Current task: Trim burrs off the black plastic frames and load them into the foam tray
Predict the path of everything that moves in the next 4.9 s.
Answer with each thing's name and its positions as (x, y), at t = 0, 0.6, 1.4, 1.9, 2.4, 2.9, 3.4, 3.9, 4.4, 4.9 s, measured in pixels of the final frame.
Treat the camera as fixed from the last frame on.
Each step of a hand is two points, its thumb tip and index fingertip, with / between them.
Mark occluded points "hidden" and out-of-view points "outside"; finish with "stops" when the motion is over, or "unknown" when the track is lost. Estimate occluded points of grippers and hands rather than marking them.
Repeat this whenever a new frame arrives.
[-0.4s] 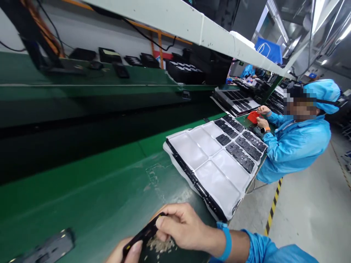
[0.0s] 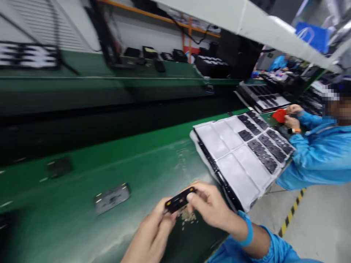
black plastic frame: (180, 199) (183, 199) (175, 207) (174, 211) (174, 215) (176, 213) (173, 220) (162, 229) (130, 229) (117, 206)
right hand: (185, 198)/(185, 205) (186, 200)/(184, 206) (184, 203)/(176, 203) (185, 207)/(174, 208) (184, 214)/(171, 213) (185, 201)/(178, 210) (178, 204)/(177, 214) (168, 213)/(166, 223) (167, 214)/(161, 214) (188, 216)/(163, 222)

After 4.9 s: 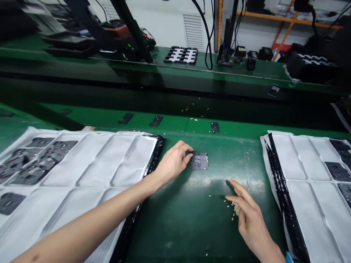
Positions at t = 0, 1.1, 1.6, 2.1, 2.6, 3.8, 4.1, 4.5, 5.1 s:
black plastic frame: (215, 127) (265, 198) (276, 222) (273, 227) (269, 227) (265, 232) (257, 233) (257, 230) (264, 226)
left hand: (191, 154)/(194, 153) (246, 190)/(243, 199) (247, 212)/(253, 218) (245, 216)/(251, 224) (244, 216)/(246, 224) (240, 210)/(243, 226) (233, 203)/(238, 221) (233, 201)/(236, 217) (235, 206)/(240, 208)
right hand: (242, 210)/(226, 200) (265, 197)/(260, 183) (260, 202)/(248, 198) (257, 202)/(246, 201) (257, 206)/(243, 200) (255, 210)/(245, 206) (253, 214)/(242, 208) (252, 214)/(242, 208) (253, 208)/(244, 206)

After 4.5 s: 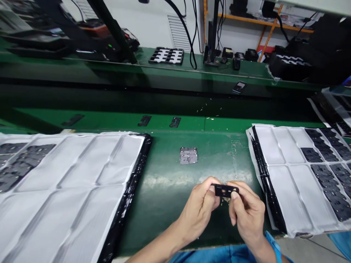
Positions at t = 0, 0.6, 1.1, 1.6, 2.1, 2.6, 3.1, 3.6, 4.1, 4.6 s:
black plastic frame: (225, 191) (226, 187) (225, 182) (230, 180) (242, 182) (241, 183) (246, 179) (232, 182) (229, 185) (229, 190)
left hand: (215, 183)/(220, 197) (216, 186)/(220, 186) (221, 186)/(228, 188) (225, 194)/(233, 199) (226, 183)/(233, 186) (224, 181)/(230, 187) (223, 188)/(230, 181) (227, 179)/(231, 178) (222, 179)/(228, 184) (224, 184)/(228, 188)
right hand: (233, 192)/(225, 189) (233, 188)/(225, 187) (230, 197)/(226, 181) (240, 188)/(234, 177) (251, 183)/(245, 180) (250, 182)/(244, 180) (257, 177)/(252, 177) (242, 182)/(239, 183) (238, 188)/(235, 180) (237, 188)/(231, 185)

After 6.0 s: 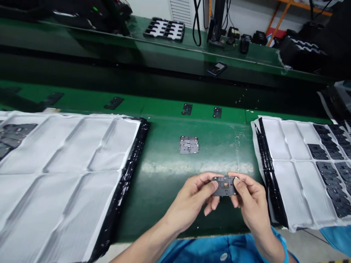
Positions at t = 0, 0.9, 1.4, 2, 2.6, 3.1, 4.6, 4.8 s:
black plastic frame: (225, 186) (216, 186) (215, 187) (188, 151) stops
black plastic frame: (187, 109) (187, 109) (187, 109) (187, 109) (212, 110) (266, 164) (260, 187) (251, 187)
left hand: (222, 181)/(225, 183) (211, 180)/(217, 183) (209, 183)/(215, 185) (182, 148)/(184, 147) (213, 112)/(208, 107) (241, 163)/(231, 173) (231, 187)/(223, 196) (225, 181)/(223, 197)
right hand: (235, 177)/(227, 178) (225, 180)/(217, 179) (223, 176)/(215, 181) (220, 178)/(217, 168) (229, 179)/(222, 177) (251, 170)/(249, 156) (246, 181)/(234, 184) (245, 182)/(233, 181)

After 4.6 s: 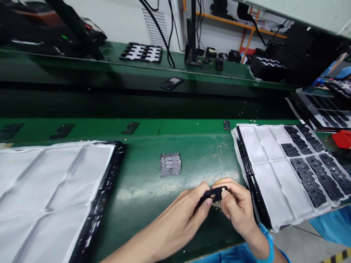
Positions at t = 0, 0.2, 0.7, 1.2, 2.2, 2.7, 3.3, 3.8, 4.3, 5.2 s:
black plastic frame: (214, 194) (205, 197) (196, 201) (196, 202) (200, 200) (205, 200) (213, 201) (221, 190) (226, 191) (229, 182)
left hand: (209, 199)/(203, 210) (203, 194)/(202, 211) (199, 189)/(197, 211) (198, 190)/(196, 212) (201, 190)/(199, 211) (190, 195)/(197, 196) (189, 192)/(198, 193) (189, 194)/(196, 201) (197, 184)/(202, 190) (211, 189)/(217, 191)
right hand: (222, 190)/(213, 195) (222, 191)/(212, 193) (218, 200)/(207, 196) (218, 199)/(205, 198) (220, 195)/(209, 197) (220, 194)/(208, 195) (219, 192)/(208, 199) (224, 185)/(214, 193) (222, 188)/(211, 193) (219, 196)/(209, 181)

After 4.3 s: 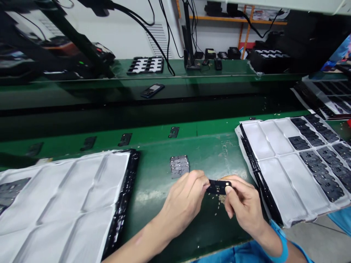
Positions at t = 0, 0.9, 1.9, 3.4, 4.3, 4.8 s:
black plastic frame: (218, 187) (217, 181) (216, 181) (219, 180) (221, 179) (221, 178)
left hand: (202, 183)/(208, 188) (216, 187)/(222, 188) (217, 192)/(221, 197) (219, 187)/(225, 190) (221, 186)/(227, 190) (220, 193)/(227, 198)
right hand: (227, 185)/(217, 191) (225, 193)/(213, 179) (225, 192)/(213, 183) (225, 193)/(214, 181) (228, 191)/(217, 180) (230, 187)/(220, 180)

